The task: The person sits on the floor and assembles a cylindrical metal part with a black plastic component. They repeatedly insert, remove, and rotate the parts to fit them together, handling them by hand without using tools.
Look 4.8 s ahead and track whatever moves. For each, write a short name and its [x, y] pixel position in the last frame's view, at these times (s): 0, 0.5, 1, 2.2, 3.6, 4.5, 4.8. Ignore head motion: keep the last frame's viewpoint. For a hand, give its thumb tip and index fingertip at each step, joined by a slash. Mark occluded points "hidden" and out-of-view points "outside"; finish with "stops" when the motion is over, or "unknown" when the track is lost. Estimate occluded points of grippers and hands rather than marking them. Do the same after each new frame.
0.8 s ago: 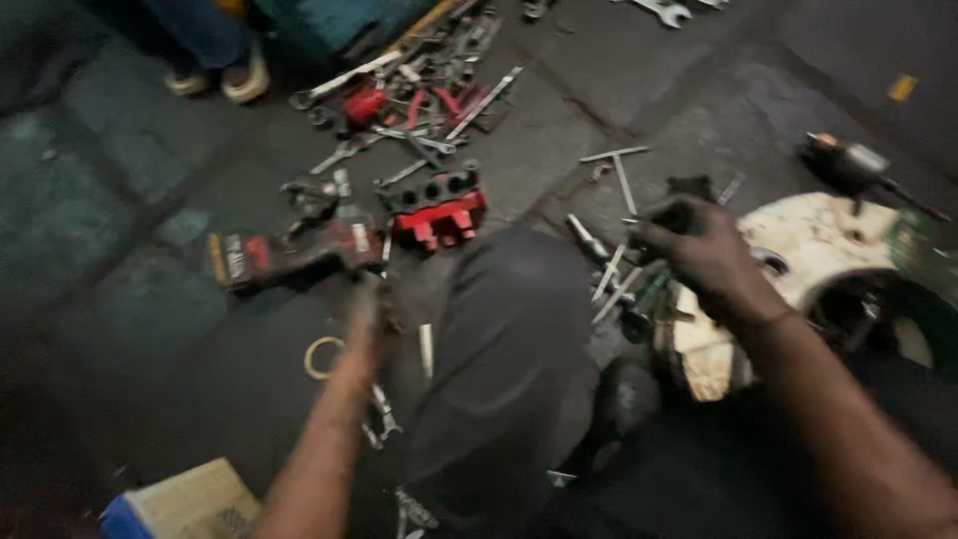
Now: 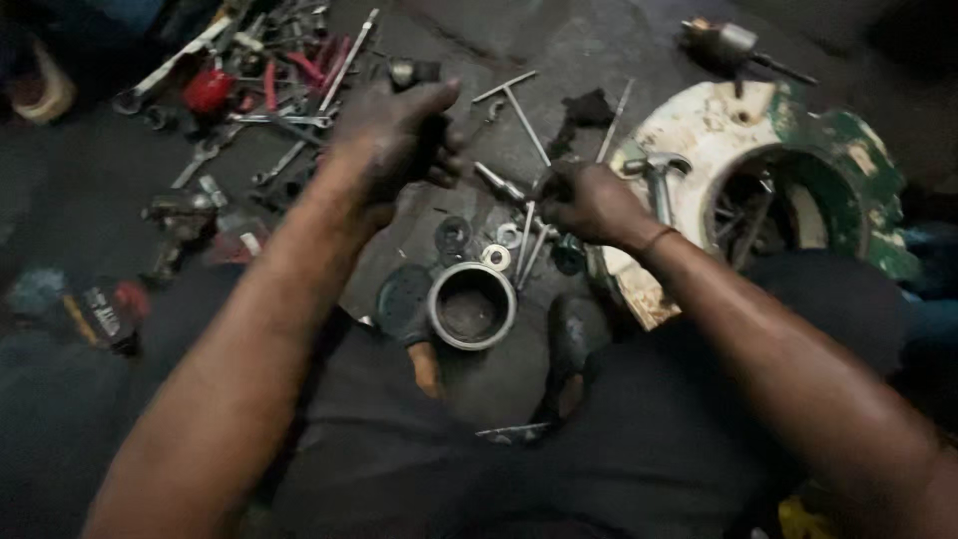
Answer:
cylindrical metal part: [415, 75] [448, 129] [478, 118] [492, 100] [496, 90] [490, 87] [483, 84]
flat black strip with white lettering: hidden hidden [602, 114] [554, 37] [577, 2] hidden hidden
left hand: [457, 90]/[448, 105] [465, 96]/[482, 131] [462, 70]/[507, 96] [487, 80]/[513, 72] [475, 42]/[506, 48] [457, 31]/[483, 44] [450, 19]/[482, 41]
right hand: [523, 207]/[525, 186] [529, 80]/[530, 78] [633, 67]/[574, 74] [501, 141]/[509, 111] [531, 106]/[542, 82] [571, 63]/[559, 44] [564, 90]/[552, 63]

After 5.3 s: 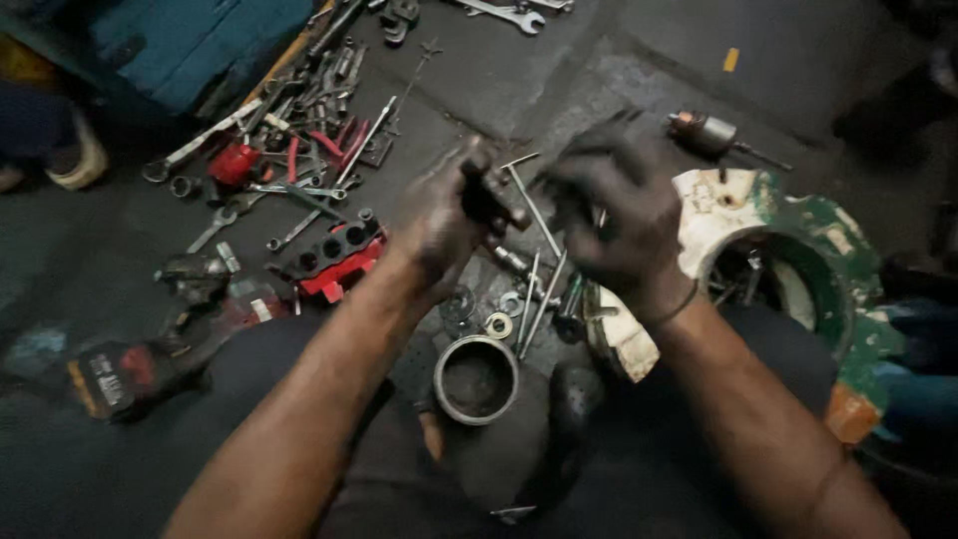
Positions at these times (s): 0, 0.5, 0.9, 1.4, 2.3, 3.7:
cylindrical metal part: [491, 195] [488, 195] [504, 208] [482, 196] [518, 227] hidden
flat black strip with white lettering: [602, 147] [544, 177] [592, 145] [571, 153] hidden outside
left hand: [476, 143]/[500, 164] [472, 152]/[502, 154] [491, 154]/[513, 176] [474, 158]/[495, 182] [523, 168]/[519, 192] outside
right hand: [555, 194]/[547, 175] [525, 260]/[514, 244] [531, 195]/[523, 187] [532, 207]/[532, 201] [676, 423]/[760, 360] outside

